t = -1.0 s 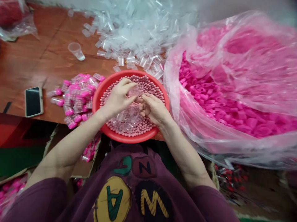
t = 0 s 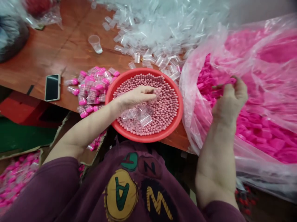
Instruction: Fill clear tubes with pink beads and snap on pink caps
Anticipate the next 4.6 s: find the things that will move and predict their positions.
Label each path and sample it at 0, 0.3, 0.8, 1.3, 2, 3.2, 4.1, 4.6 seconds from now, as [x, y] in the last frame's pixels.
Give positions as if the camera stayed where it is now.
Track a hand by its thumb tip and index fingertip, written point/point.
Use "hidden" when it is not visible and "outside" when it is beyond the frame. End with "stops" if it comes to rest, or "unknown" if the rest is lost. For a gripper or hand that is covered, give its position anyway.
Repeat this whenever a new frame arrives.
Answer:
clear plastic tube: [157, 94] [147, 100] [137, 103] [140, 106] [143, 109] [141, 113] [143, 115] [143, 115]
pink flip cap: [231, 81] [166, 91] [140, 104] [143, 101] [150, 102] [143, 108] stops
left hand: [159, 98]/[159, 98] [147, 97]/[153, 97] [137, 103]/[143, 101] [139, 104]/[145, 101] [141, 106]/[143, 103] [145, 106]/[145, 108] [150, 108]/[148, 111] [148, 108]/[149, 109]
right hand: [180, 78]/[184, 83] [158, 89]/[167, 88] [141, 105]/[140, 103] [146, 100]/[143, 99] [153, 101]/[149, 99] [148, 114]/[147, 101] [136, 116]/[143, 106] [137, 118]/[142, 103]

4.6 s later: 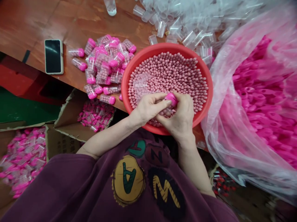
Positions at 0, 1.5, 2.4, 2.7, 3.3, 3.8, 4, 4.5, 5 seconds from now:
clear plastic tube: hidden [160, 90] [183, 87] [191, 87] [179, 93] [169, 97] [168, 97] [165, 100] [165, 103]
pink flip cap: hidden hidden hidden hidden [205, 83] [178, 91] [179, 89] [171, 94] [168, 97]
left hand: [181, 99]/[177, 101] [156, 91]/[160, 90] [170, 82]/[168, 87] [187, 91]/[185, 92] [182, 86]/[184, 90] [174, 93]/[173, 93] [172, 96]/[172, 95] [172, 98]/[172, 96] [170, 99]/[172, 98]
right hand: [158, 109]/[169, 93] [164, 98]/[166, 89] unknown

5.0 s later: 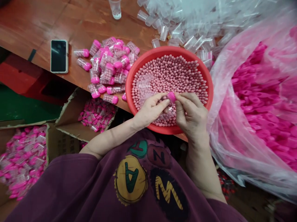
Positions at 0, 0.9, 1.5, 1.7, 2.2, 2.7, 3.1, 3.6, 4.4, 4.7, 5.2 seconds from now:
clear plastic tube: [168, 103] [169, 106] [169, 99] [130, 56] hidden hidden hidden hidden hidden hidden hidden
pink flip cap: [171, 97] [172, 98] [172, 91] [138, 51] hidden hidden hidden hidden hidden hidden hidden
clear plastic tube: hidden hidden hidden hidden [163, 72] [174, 84] [181, 91] [182, 94] [169, 98] [169, 99] [167, 101]
pink flip cap: hidden hidden hidden hidden hidden hidden hidden [227, 84] [182, 92] [174, 93] [170, 95]
left hand: [173, 99]/[175, 98] [180, 100]/[175, 102] [187, 88]/[181, 95] [142, 53]/[142, 53] [168, 77]/[163, 79] [167, 83]/[164, 87] [176, 95]/[179, 95] [189, 92]/[185, 95] [172, 95]/[174, 95] [175, 96]/[175, 96] [171, 96]/[173, 97]
right hand: [176, 102]/[168, 97] [159, 109]/[171, 90] [166, 101]/[173, 82] [158, 84]/[154, 67] [158, 81]/[162, 76] [246, 96]/[242, 92] [241, 96]/[248, 94] [223, 88]/[224, 77] [182, 95]/[180, 91] [177, 96]/[173, 93] [175, 99]/[169, 94]

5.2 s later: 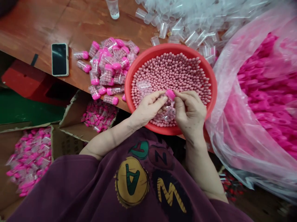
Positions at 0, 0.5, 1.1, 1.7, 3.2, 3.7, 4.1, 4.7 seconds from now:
pink flip cap: [170, 94] [174, 98] [169, 96] [123, 49] hidden hidden hidden hidden
clear plastic tube: hidden hidden hidden [145, 83] [183, 93] [169, 97] [170, 97] [167, 100]
pink flip cap: hidden hidden hidden hidden [235, 80] [176, 90] [181, 89] [170, 94]
left hand: [171, 95]/[173, 97] [183, 98]/[175, 100] [181, 95]/[174, 100] [138, 54]/[134, 41] [190, 96]/[186, 95] [171, 99]/[173, 98] [171, 101]/[174, 98] [173, 97]/[170, 99]
right hand: [175, 98]/[169, 93] [184, 102]/[189, 85] [156, 105]/[166, 92] [145, 84]/[148, 81] [234, 83]/[239, 74] [180, 95]/[177, 90] [183, 93]/[180, 89] [173, 97]/[169, 95]

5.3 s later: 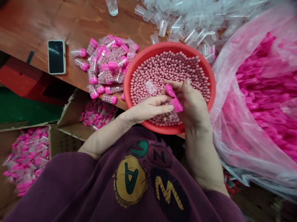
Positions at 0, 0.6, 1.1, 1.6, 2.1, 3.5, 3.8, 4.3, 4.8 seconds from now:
pink flip cap: [176, 105] [176, 94] [176, 97] [175, 97] hidden hidden hidden hidden hidden
clear plastic tube: hidden hidden hidden hidden [151, 86] [187, 85] [174, 91] [161, 87] [162, 90]
pink flip cap: hidden hidden hidden hidden hidden outside [188, 90] [178, 81] [166, 82]
left hand: [183, 110]/[175, 108] [178, 94]/[171, 106] [185, 102]/[174, 104] [190, 106]/[177, 106] [134, 58]/[127, 37] [187, 92]/[185, 91] [176, 85]/[181, 82] [162, 83]/[164, 83] [166, 86]/[170, 82]
right hand: [187, 80]/[167, 82] [155, 115]/[176, 86] [165, 114]/[174, 91] [159, 108]/[170, 93] [153, 88]/[155, 83] [226, 87]/[224, 93] [186, 90]/[184, 91] [176, 83]/[174, 82] [167, 83]/[164, 80]

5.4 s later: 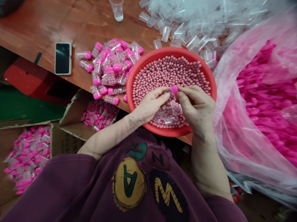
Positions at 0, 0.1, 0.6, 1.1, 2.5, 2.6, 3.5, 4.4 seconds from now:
clear plastic tube: [169, 97] [168, 98] [169, 102] [169, 103] hidden hidden hidden hidden
pink flip cap: [174, 90] [172, 91] [174, 97] [172, 94] hidden hidden hidden hidden
clear plastic tube: hidden hidden hidden hidden hidden hidden [187, 92] [164, 96]
left hand: [173, 91]/[179, 91] [173, 92]/[178, 92] [180, 96]/[175, 98] [181, 95]/[177, 98] [164, 95]/[164, 95] [163, 96]/[164, 98] [187, 101]/[188, 97] [165, 92]/[165, 85]
right hand: [176, 92]/[169, 90] [174, 94]/[168, 92] [179, 99]/[182, 86] [162, 105]/[168, 92] [169, 107]/[170, 104] [167, 107]/[167, 102] [247, 101]/[254, 104] [187, 87]/[184, 85]

